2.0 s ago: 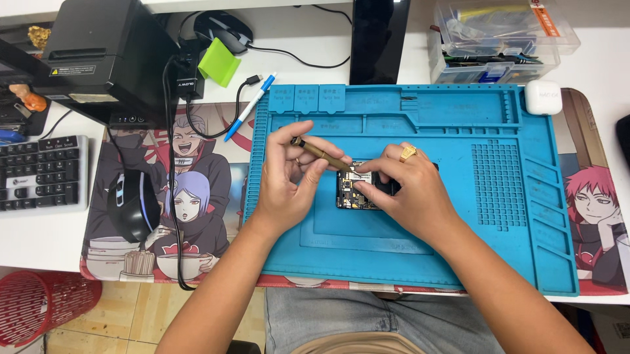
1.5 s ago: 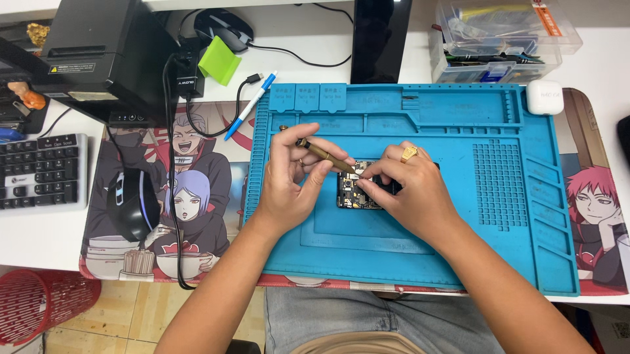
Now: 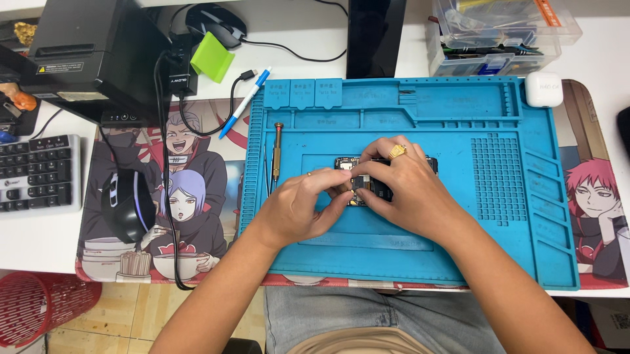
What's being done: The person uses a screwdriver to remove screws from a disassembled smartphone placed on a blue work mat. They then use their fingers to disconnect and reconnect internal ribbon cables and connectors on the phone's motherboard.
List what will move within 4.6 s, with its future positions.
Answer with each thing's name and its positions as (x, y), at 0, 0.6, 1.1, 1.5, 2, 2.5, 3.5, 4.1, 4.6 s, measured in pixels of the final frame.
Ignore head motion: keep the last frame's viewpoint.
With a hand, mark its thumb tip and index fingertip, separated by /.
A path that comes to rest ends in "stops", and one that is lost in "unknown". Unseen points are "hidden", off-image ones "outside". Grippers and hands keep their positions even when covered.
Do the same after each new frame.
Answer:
brass screwdriver with dark cap: hidden hidden hidden hidden hidden hidden (345, 180) (343, 170) (341, 166)
left hand: (349, 190)/(349, 175) (351, 193)/(352, 178) (354, 194)/(362, 177) (358, 197)/(366, 182) (356, 191)/(367, 181) (360, 196)/(366, 179) (357, 191)/(360, 167) (356, 187)/(350, 145) (351, 178)/(347, 142)
right hand: (363, 191)/(356, 180) (355, 207)/(346, 170) (355, 209)/(346, 169) (356, 206)/(348, 169) (357, 207)/(351, 172) (356, 207)/(349, 170) (361, 201)/(367, 182) (360, 198)/(372, 183) (359, 199)/(373, 184)

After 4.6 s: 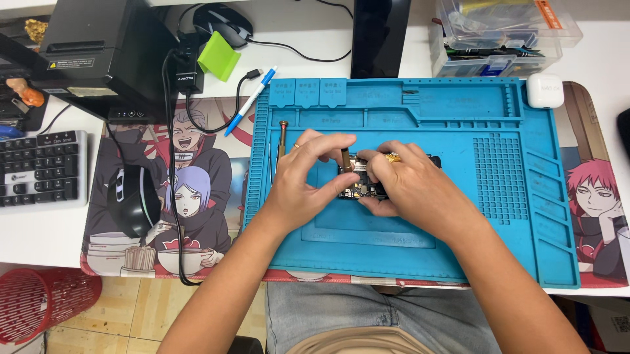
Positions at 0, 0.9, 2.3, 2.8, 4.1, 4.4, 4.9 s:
brass screwdriver with dark cap: (346, 162) (347, 161) (351, 164) (350, 164) (301, 136) stops
left hand: (356, 175)/(353, 138) (355, 174)/(351, 133) (354, 172)/(359, 136) (363, 182)/(361, 140) (312, 139)/(276, 99) (310, 136)/(272, 96) (308, 135)/(270, 97)
right hand: (363, 196)/(378, 181) (363, 196)/(378, 181) (362, 196)/(379, 184) (362, 196)/(379, 184) (362, 191)/(379, 183) (363, 183)/(366, 165) (363, 174)/(362, 168)

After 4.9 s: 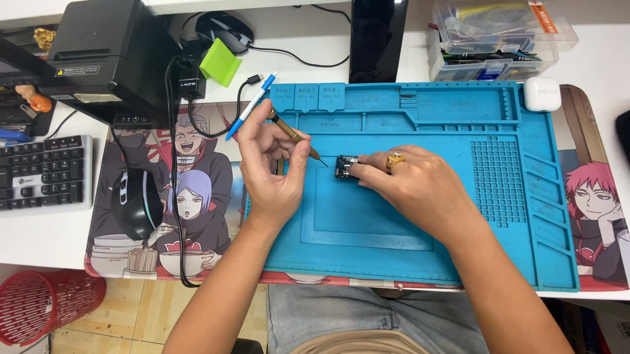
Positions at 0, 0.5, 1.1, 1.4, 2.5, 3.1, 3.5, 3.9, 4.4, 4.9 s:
brass screwdriver with dark cap: (295, 138) (294, 136) (293, 139) (294, 142) (281, 128) (311, 144) (320, 150) (320, 151) (322, 151) (322, 141)
left hand: (306, 139)/(269, 102) (305, 138)/(268, 103) (297, 142)/(300, 124) (296, 147)/(301, 128) (285, 126)/(265, 106) (311, 142)/(284, 117) (322, 148)/(296, 121) (322, 148)/(296, 123) (325, 152)/(297, 126) (333, 143)/(313, 121)
right hand: (361, 177)/(360, 172) (357, 192)/(361, 187) (371, 196)/(372, 153) (440, 124)/(425, 122) (383, 160)/(372, 156) (361, 177)/(360, 167) (355, 177)/(359, 177) (356, 176)/(362, 182) (356, 178)/(362, 183) (368, 167)/(367, 157)

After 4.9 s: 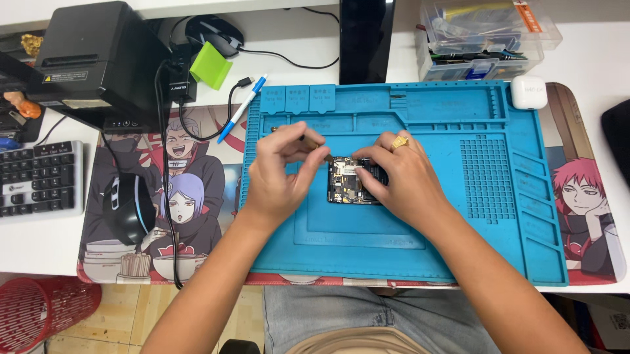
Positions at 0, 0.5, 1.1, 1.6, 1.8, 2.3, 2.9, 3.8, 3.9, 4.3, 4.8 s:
brass screwdriver with dark cap: (311, 144) hidden hidden hidden (345, 136) stops
left hand: (323, 145)/(302, 124) (352, 143)/(345, 121) (353, 141)/(349, 124) (353, 139)/(356, 119) (358, 142)/(358, 115) (352, 138)/(361, 110) (354, 141)/(360, 112) (353, 139)/(360, 111) (346, 135)/(359, 112) (344, 132)/(359, 112) (349, 139)/(358, 112)

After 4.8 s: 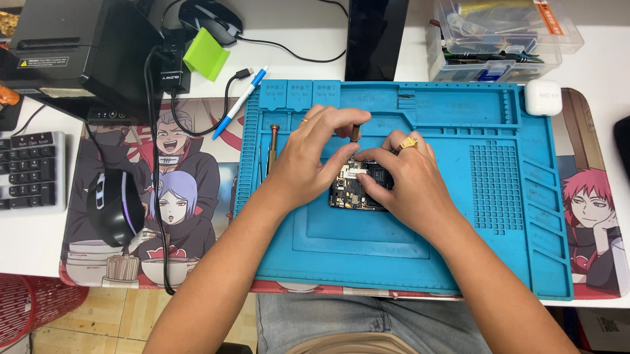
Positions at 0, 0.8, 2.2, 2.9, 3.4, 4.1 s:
brass screwdriver with dark cap: (355, 137) (339, 125) (335, 123) (337, 125) (342, 131) (334, 138)
left hand: (357, 143)/(369, 115) (344, 129)/(338, 86) (342, 130)/(317, 84) (343, 131)/(317, 87) (351, 138)/(323, 95) (340, 141)/(330, 116)
right hand: (363, 175)/(361, 160) (363, 174)/(357, 159) (361, 167)/(362, 159) (362, 163)/(366, 164) (365, 162)/(369, 164) (370, 175)/(365, 153)

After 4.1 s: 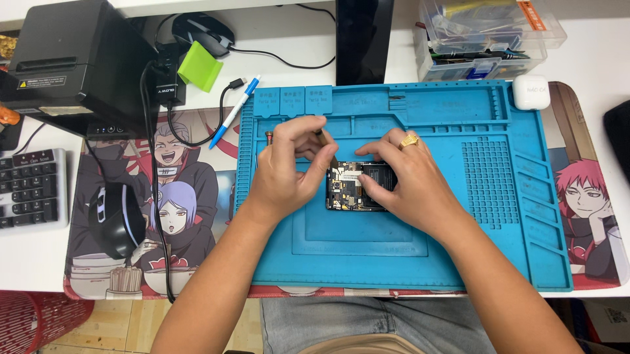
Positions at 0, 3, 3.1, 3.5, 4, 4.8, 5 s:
left hand: (332, 145)/(321, 121) (315, 125)/(303, 105) (317, 126)/(306, 106) (320, 129)/(309, 111) (323, 133)/(304, 111) (345, 147)/(335, 134) (340, 143)/(327, 129)

